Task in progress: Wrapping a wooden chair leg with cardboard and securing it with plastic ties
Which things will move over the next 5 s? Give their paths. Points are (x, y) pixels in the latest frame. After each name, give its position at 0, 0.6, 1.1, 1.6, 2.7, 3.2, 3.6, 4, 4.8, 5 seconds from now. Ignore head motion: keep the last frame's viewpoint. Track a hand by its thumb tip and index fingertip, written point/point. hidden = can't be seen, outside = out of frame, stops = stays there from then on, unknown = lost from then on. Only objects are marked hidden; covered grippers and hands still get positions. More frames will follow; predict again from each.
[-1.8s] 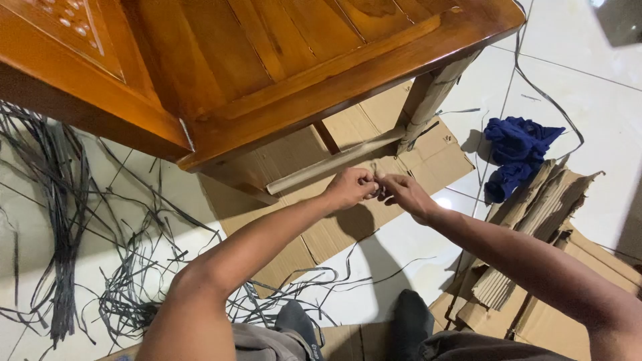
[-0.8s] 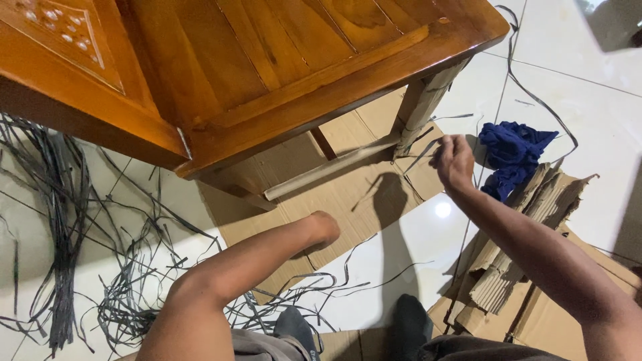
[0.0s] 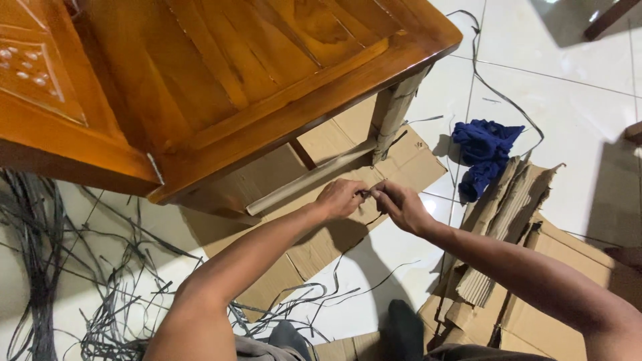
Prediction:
short black plastic tie: (368, 193) (373, 205) (368, 184) (373, 179) (364, 179) (351, 180) (348, 174) (348, 171) (347, 164) (345, 164)
left hand: (362, 197)/(366, 194) (358, 200)/(355, 203) (359, 182)/(358, 187) (350, 173)/(347, 172) (345, 176)/(333, 167) (345, 179)/(331, 171) (345, 176)/(336, 170) (345, 176)/(336, 173) (346, 160)/(344, 161) (340, 156)/(341, 161)
right hand: (376, 193)/(374, 197) (382, 213)/(383, 198) (367, 192)/(367, 188) (381, 186)/(384, 189) (358, 178)/(359, 185) (349, 168)/(352, 175) (347, 166)/(351, 178) stops

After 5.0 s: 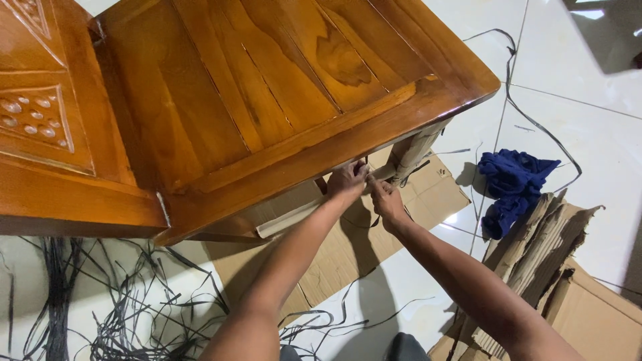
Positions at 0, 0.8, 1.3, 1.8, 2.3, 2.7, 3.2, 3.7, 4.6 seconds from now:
left hand: (363, 168)/(363, 172) (370, 173)/(370, 172) (361, 187)/(372, 175) (370, 184)/(374, 178) (368, 179)/(371, 172) (368, 177)/(370, 172) (369, 170)/(370, 172) (375, 178)/(377, 174) (374, 177)/(377, 175)
right hand: (368, 177)/(376, 193) (378, 174)/(377, 184) (367, 159)/(369, 164) (371, 181)/(376, 181) (369, 191)/(369, 186) (370, 191)/(372, 196) (372, 195)/(375, 199) (378, 196)/(381, 195) (375, 202)/(376, 197)

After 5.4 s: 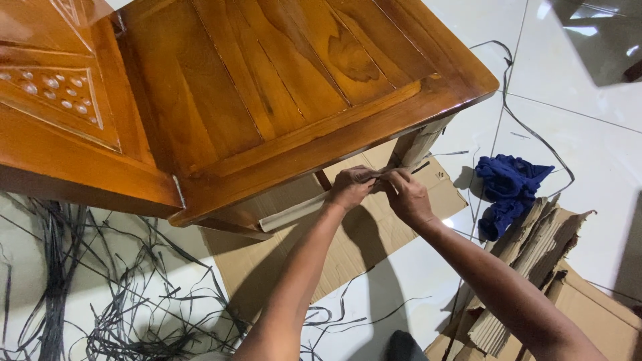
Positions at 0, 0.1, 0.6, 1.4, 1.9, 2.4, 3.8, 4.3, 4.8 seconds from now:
left hand: (377, 181)/(378, 177) (380, 179)/(378, 173) (375, 176)/(379, 170) (373, 177)/(375, 171) (367, 164)/(366, 166) (368, 162)/(367, 164) (373, 166)/(373, 167) (370, 178)/(375, 173) (371, 174)/(372, 172)
right hand: (384, 180)/(383, 178) (385, 180)/(383, 176) (378, 180)/(381, 177) (381, 170)/(383, 179) (383, 181)/(383, 183) (380, 190)/(384, 191) (373, 181)/(374, 183) (377, 178)/(378, 181) (377, 176)/(383, 175)

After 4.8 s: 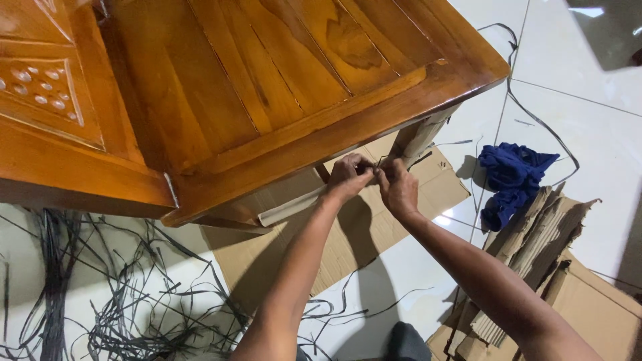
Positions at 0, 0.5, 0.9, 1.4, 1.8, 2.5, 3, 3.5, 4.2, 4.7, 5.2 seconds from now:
short black plastic tie: (377, 167) (373, 169) (373, 172) (374, 168) (374, 167) (374, 171) (373, 180) (377, 188) stops
thin black plastic tie: hidden hidden hidden hidden hidden hidden hidden hidden (340, 301) (360, 281) (314, 239)
left hand: (371, 170)/(372, 168) (370, 171)/(369, 168) (369, 171)/(372, 170) (367, 173)/(369, 171) (369, 172)/(371, 170) (366, 165)/(366, 166) (365, 170)/(367, 167) (342, 194)/(347, 191) (264, 290)/(267, 287) (252, 305)/(257, 300) (310, 259)/(305, 236)
right hand: (376, 172)/(382, 171) (375, 179)/(377, 173) (374, 177)/(373, 178) (372, 172)/(372, 175) (374, 171)/(375, 176) (377, 181)/(377, 185) (375, 213)/(376, 214) (380, 240)/(378, 240) (345, 286)/(331, 280) (332, 280)/(329, 272) (330, 245)/(330, 246)

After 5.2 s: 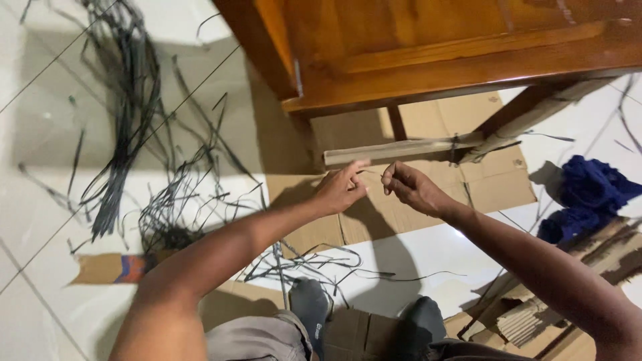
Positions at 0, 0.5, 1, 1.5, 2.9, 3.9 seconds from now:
thin black plastic tie: (373, 172) (397, 179) (395, 169) (408, 167) (415, 197) (416, 169)
left hand: (363, 190)/(363, 168) (370, 177)/(368, 185) (377, 163)/(374, 168) (406, 166)/(399, 171) (404, 154)/(403, 139) (412, 154)/(410, 139)
right hand: (388, 180)/(388, 182) (426, 184)/(429, 186) (438, 194)/(437, 186) (414, 172)/(410, 172) (411, 195)/(412, 197) (421, 157)/(418, 158)

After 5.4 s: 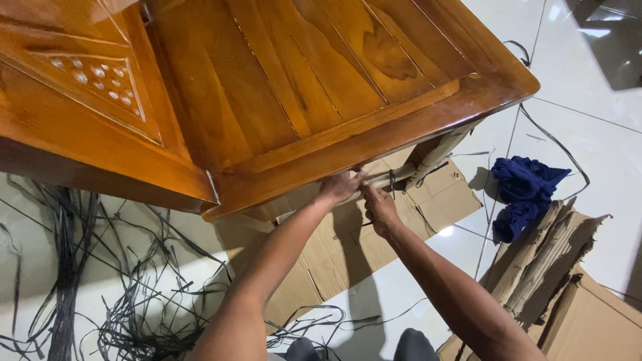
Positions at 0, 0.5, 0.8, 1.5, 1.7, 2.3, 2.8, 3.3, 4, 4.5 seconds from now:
thin black plastic tie: (366, 209) (365, 209) (365, 209) (368, 211) (369, 213) (370, 214) (368, 213) (365, 213) (344, 229) (285, 260)
left hand: (366, 176)/(360, 179) (360, 180)/(359, 181) (355, 173)/(354, 169) (351, 172)/(345, 172) (354, 183)/(355, 180) (362, 201)/(360, 184) (359, 204)/(359, 185) (353, 222)/(364, 206) (320, 236)/(321, 239) (243, 289)/(241, 296)
right hand: (363, 183)/(368, 196) (362, 189)/(368, 196) (363, 189)/(367, 194) (367, 195)/(370, 198) (369, 195)/(367, 197) (369, 198)/(370, 200) (367, 202)/(367, 201) (365, 209)/(367, 205) (362, 229)/(366, 232) (322, 242)/(326, 242)

